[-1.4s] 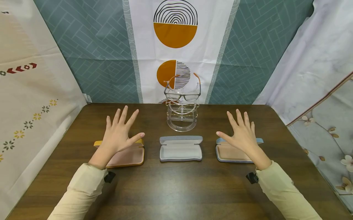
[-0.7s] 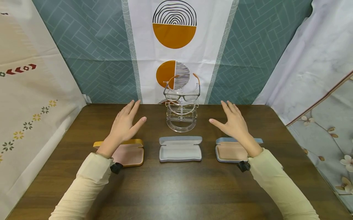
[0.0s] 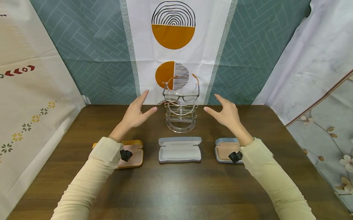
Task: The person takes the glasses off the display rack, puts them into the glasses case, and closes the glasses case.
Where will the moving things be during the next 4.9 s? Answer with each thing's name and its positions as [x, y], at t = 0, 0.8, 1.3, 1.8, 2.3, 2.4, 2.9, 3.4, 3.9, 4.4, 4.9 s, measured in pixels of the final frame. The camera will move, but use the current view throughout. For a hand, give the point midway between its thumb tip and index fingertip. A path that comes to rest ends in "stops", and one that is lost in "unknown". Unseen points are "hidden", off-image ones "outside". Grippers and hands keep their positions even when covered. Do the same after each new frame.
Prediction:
dark-framed glasses with orange temple tips: [181, 97] [181, 97] [181, 97] [181, 96] [181, 96] [181, 96] [182, 96] [182, 101] [183, 106] [183, 112] [183, 118]
left hand: [150, 98] [152, 88] [157, 86] [160, 88] [162, 89] [162, 88] [161, 89] [161, 94] [160, 99] [161, 105] [160, 111]
right hand: [209, 101] [204, 92] [201, 90] [197, 91] [197, 91] [197, 91] [198, 91] [199, 93] [201, 99] [203, 104] [202, 110]

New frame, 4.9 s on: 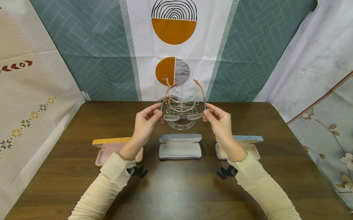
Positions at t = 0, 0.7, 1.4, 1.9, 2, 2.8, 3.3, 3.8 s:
dark-framed glasses with orange temple tips: [183, 115] [182, 125] [182, 135] [182, 138] stops
left hand: [160, 108] [158, 118] [158, 128] [159, 133] [159, 133] [159, 135] [161, 137] [162, 138]
right hand: [203, 107] [204, 117] [203, 126] [202, 129] stops

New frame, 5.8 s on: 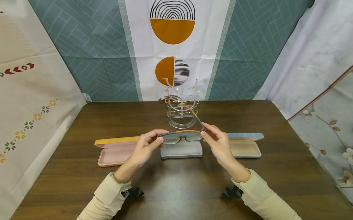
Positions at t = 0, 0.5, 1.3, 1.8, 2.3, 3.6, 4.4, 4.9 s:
dark-framed glasses with orange temple tips: [182, 136] [182, 136] [182, 136] [181, 136] [181, 136] [179, 137] [172, 141] [166, 142]
left hand: [164, 136] [165, 136] [165, 135] [164, 135] [163, 133] [157, 134] [150, 138] [144, 140]
right hand: [200, 128] [200, 128] [198, 129] [197, 131] [198, 131] [195, 134] [189, 138] [185, 140]

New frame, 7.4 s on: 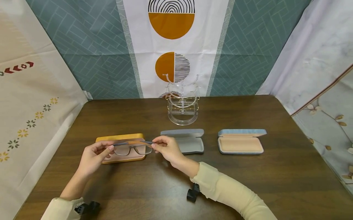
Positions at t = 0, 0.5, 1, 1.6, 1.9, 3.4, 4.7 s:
dark-framed glasses with orange temple tips: [132, 146] [127, 146] [124, 149] [124, 152] stops
left hand: [111, 146] [106, 148] [104, 150] [103, 152] [104, 152] [92, 145] [103, 139]
right hand: [150, 144] [145, 144] [141, 146] [139, 147] [139, 148] [142, 137] [137, 135]

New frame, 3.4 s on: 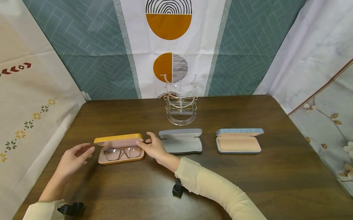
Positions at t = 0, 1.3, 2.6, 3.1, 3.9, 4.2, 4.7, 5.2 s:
left hand: [90, 146] [101, 140] [100, 149] [101, 152] [101, 152] [98, 148] [102, 146] [110, 143]
right hand: [140, 137] [135, 136] [135, 144] [135, 148] [137, 150] [137, 149] [138, 143] [145, 140]

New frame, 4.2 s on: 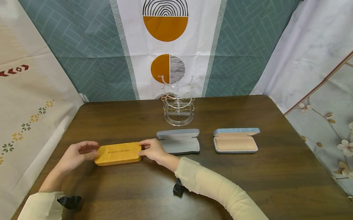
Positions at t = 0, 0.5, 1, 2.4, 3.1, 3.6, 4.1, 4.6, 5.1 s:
left hand: [96, 149] [100, 147] [108, 143] [131, 130] [142, 115] [146, 106] [150, 100] [154, 96] [158, 95]
right hand: [135, 149] [136, 144] [143, 141] [167, 125] [180, 112] [186, 103] [190, 97] [193, 94] [193, 95]

